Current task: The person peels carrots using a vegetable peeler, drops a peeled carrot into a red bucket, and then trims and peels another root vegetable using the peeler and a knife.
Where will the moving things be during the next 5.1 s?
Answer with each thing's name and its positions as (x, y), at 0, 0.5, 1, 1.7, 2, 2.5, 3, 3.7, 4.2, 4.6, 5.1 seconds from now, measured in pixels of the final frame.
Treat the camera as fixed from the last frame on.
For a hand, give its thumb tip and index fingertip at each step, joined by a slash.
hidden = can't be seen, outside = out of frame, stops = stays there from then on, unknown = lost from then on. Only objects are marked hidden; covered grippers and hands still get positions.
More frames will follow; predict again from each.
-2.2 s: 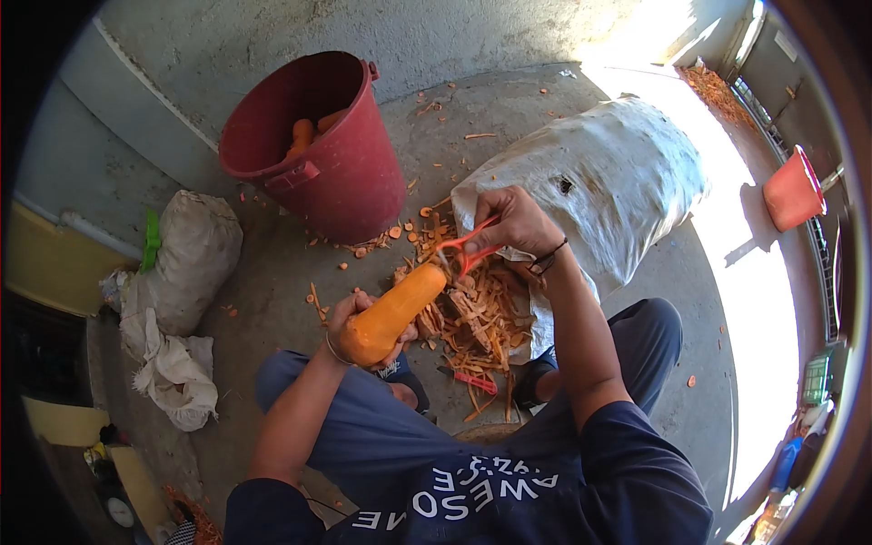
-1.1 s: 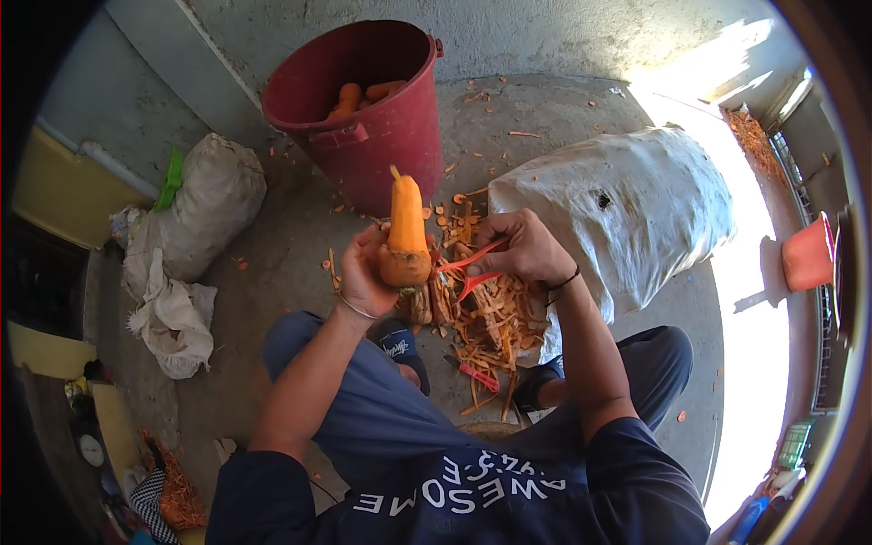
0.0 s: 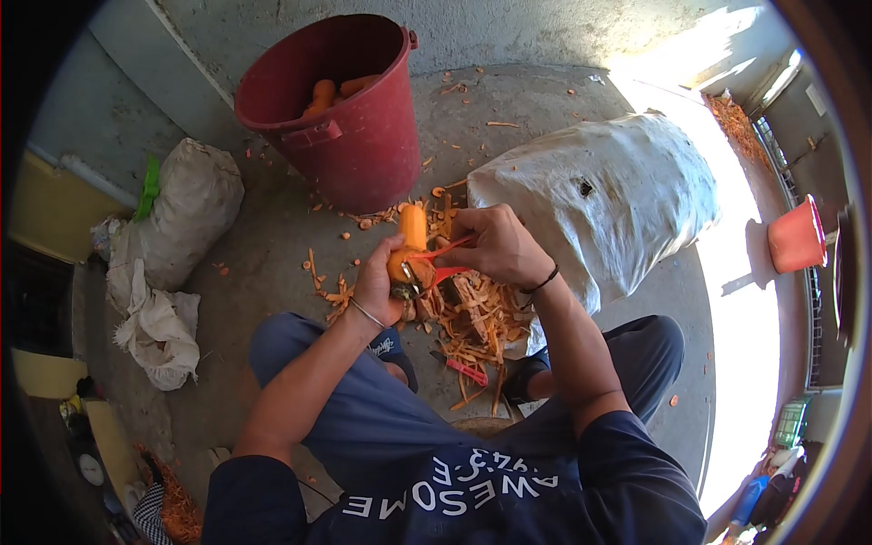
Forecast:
large orange carrot: (411, 251) (422, 253) (410, 250) (417, 253) (424, 264) (426, 278) (415, 252) (428, 264) (424, 294) (424, 254) (416, 263)
red vegetable peeler: (436, 263) (448, 265) (442, 264) (440, 268) (447, 271) (479, 241) (432, 273) (457, 264) (457, 276) (464, 269) (478, 236)
left hand: (400, 234)/(423, 238) (406, 239)/(430, 244) (394, 235)/(422, 236) (399, 238)/(423, 243) (407, 246)/(435, 255) (404, 255)/(438, 267) (398, 235)/(427, 237) (409, 248)/(437, 257) (423, 265)/(450, 280) (413, 245)/(440, 252) (403, 247)/(426, 259)
right hand: (443, 259)/(462, 245) (446, 266)/(467, 253) (448, 267)/(465, 252) (443, 270)/(460, 253) (448, 272)/(462, 256) (481, 242)/(499, 232) (437, 272)/(460, 255) (458, 267)/(478, 250) (459, 279)/(475, 260) (464, 273)/(488, 253) (475, 244)/(495, 230)

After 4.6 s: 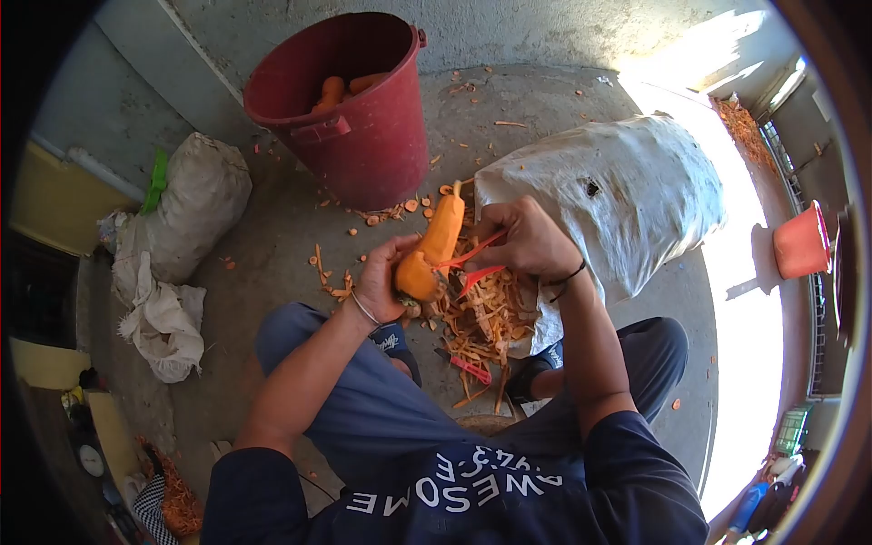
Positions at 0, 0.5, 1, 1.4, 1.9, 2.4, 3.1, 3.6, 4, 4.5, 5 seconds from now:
large orange carrot: (431, 249) (422, 258) (433, 258) (423, 252) (426, 257) (434, 262) (413, 241) (423, 257) (425, 258) (394, 229) (385, 235)
red vegetable peeler: (470, 264) (484, 232) (457, 271) (473, 256) (451, 266) (456, 266) (473, 253) (487, 231) (464, 254) (472, 274) (457, 297)
left hand: (420, 240)/(446, 247) (410, 241)/(432, 254) (424, 243)/(448, 253) (408, 238)/(437, 243) (410, 237)/(434, 245) (417, 247)/(444, 251) (394, 230)/(425, 230) (404, 233)/(427, 240) (407, 237)/(443, 246) (371, 217)/(405, 212) (362, 219)/(406, 219)
right hand: (470, 268)/(494, 249) (481, 240)/(502, 226) (459, 271)/(471, 256) (476, 254)/(495, 240) (462, 268)/(476, 248) (458, 265)/(478, 250) (477, 253)/(499, 240) (492, 230)/(512, 224) (470, 254)/(485, 237) (471, 270)/(487, 254) (464, 295)/(471, 301)

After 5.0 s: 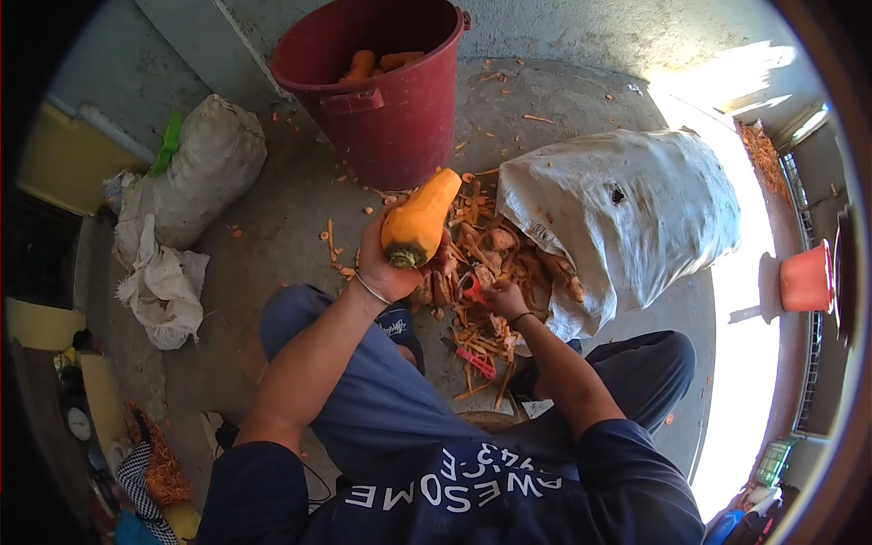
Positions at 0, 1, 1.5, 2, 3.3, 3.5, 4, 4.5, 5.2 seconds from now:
large orange carrot: (418, 219) (424, 215) (441, 225) (423, 213) (476, 222) (484, 243) (496, 253) (504, 241) (506, 251)
red vegetable peeler: (473, 289) (468, 248) (477, 256) (488, 261) hidden hidden hidden hidden hidden
red-handled knife: (471, 358) (471, 358) (471, 358) (471, 358) (535, 226) (587, 190) (565, 176) (534, 221) (544, 217)
left hand: (395, 200)/(442, 205) (415, 187)/(438, 187) (437, 197)/(462, 200) (405, 189)/(434, 188) (459, 194)/(484, 194) (475, 205)/(506, 218) (493, 223)/(516, 234) (491, 205)/(514, 212) (498, 216)/(518, 215)
right hand: (480, 287)/(487, 295) (477, 250)/(495, 244) (488, 254)/(498, 248) (496, 266)/(500, 263) (542, 229)/(540, 233) (565, 200)/(556, 198) (543, 199)/(543, 199) (544, 235)/(550, 236) (551, 231)/(565, 236)

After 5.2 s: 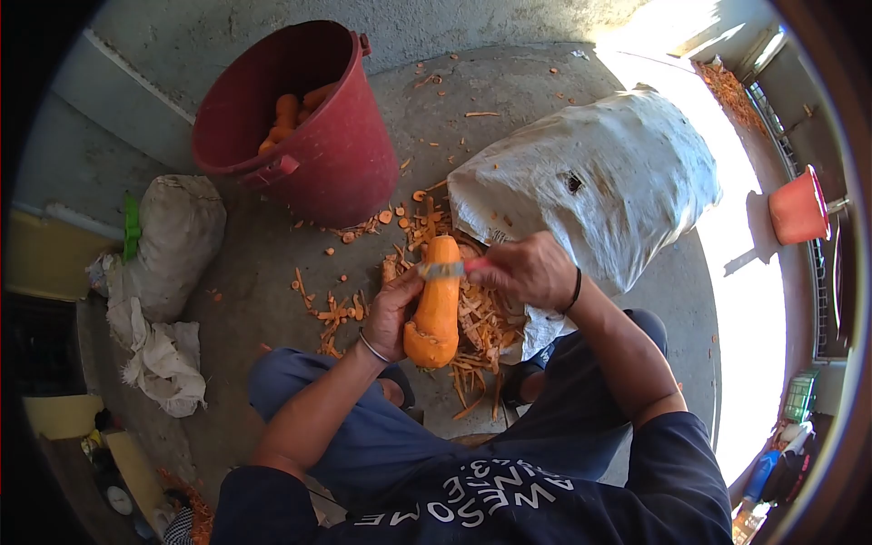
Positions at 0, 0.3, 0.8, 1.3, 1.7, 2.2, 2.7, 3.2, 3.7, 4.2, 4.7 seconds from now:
large orange carrot: (436, 304) (432, 306) (431, 305) (436, 291) (434, 294) (422, 290) (406, 302) (406, 329) (411, 289) (417, 282) (434, 304)
red-handled knife: (461, 268) (451, 277) (450, 275) (452, 285) (452, 285) (440, 285) (425, 290) (432, 268) (449, 282) (457, 282) (452, 269)
left hand: (418, 271)/(444, 260) (413, 273)/(438, 261) (451, 311)/(439, 277) (459, 306)/(434, 274) (454, 307)/(433, 280) (438, 304)/(416, 279) (424, 321)/(409, 288) (414, 310)/(422, 294) (394, 255)/(403, 256) (406, 259)/(409, 240) (448, 280)/(442, 266)
right hand: (473, 280)/(497, 272) (468, 286)/(492, 277) (467, 290)/(481, 278) (462, 298)/(493, 293) (464, 297)/(493, 296) (453, 287)/(472, 290) (438, 301)/(458, 294) (447, 278)/(456, 265) (428, 325)/(439, 274) (460, 265)/(445, 288) (464, 279)/(474, 264)

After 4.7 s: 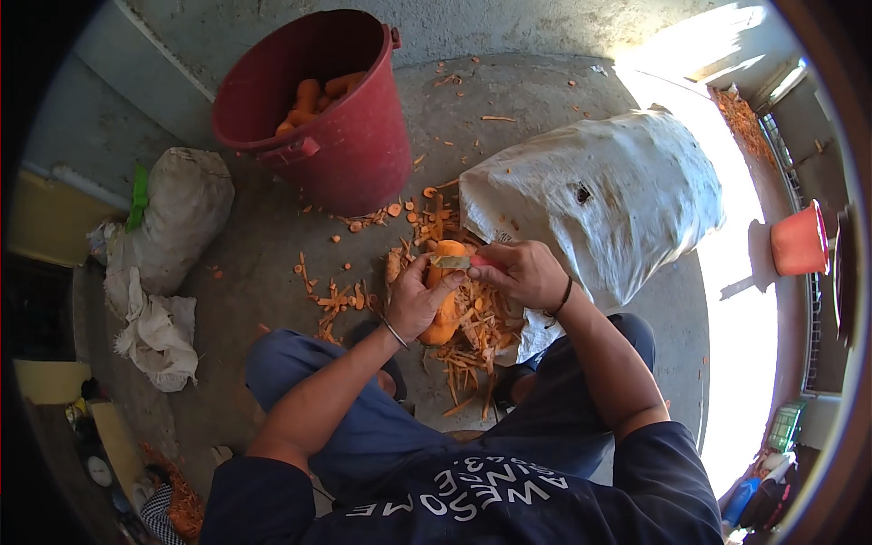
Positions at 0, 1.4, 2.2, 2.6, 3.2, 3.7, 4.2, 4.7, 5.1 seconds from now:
large orange carrot: (443, 296) (446, 304) (442, 315) (446, 314) (457, 301) (448, 296) (448, 295) (450, 300) (453, 284)
red-handled knife: (467, 262) (473, 269) (481, 242) (481, 236) (500, 237) (476, 260) (481, 269) (491, 255) (489, 250)
left hand: (459, 273)/(453, 260) (451, 285)/(463, 267) (439, 290)/(464, 280) (448, 290)/(468, 278) (471, 294)/(473, 271) (465, 291)/(465, 265) (464, 299)/(466, 265) (465, 313)/(468, 275) (464, 306)/(455, 260)
right hand: (476, 273)/(485, 261) (481, 279)/(495, 265) (488, 251)/(486, 257) (483, 247)/(491, 253) (472, 260)/(465, 247) (479, 269)/(503, 266) (486, 275)/(509, 273) (494, 266)/(513, 259) (497, 260)/(517, 266)

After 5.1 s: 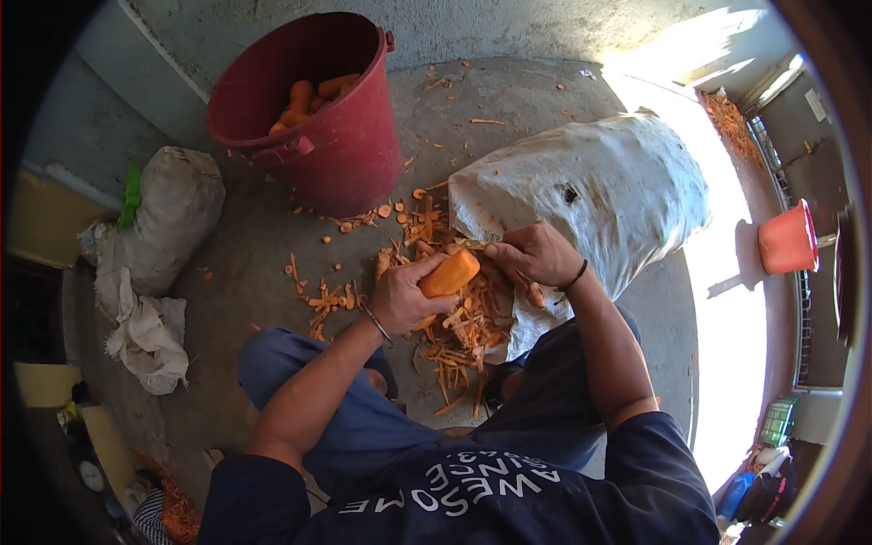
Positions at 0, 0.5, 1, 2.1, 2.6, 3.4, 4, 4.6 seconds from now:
large orange carrot: (446, 279) (445, 272) (420, 277) (411, 241) (383, 234) (382, 237) (376, 234) (390, 242)
red-handled knife: (480, 245) (472, 246) (531, 187) (443, 252) (429, 265) (429, 265) (427, 254) (426, 270)
left hand: (456, 300)/(447, 256) (445, 289)/(443, 246) (429, 252)/(430, 248) (380, 214)/(412, 211) (331, 212)/(363, 199) (332, 213)/(363, 201) (328, 213)/(353, 194) (340, 202)/(383, 204)
right hand: (488, 255)/(507, 261) (480, 251)/(505, 268) (506, 204)/(492, 195) (454, 258)/(469, 259) (441, 278)/(457, 266) (441, 276)/(462, 271) (438, 267)/(462, 266) (437, 283)/(453, 274)

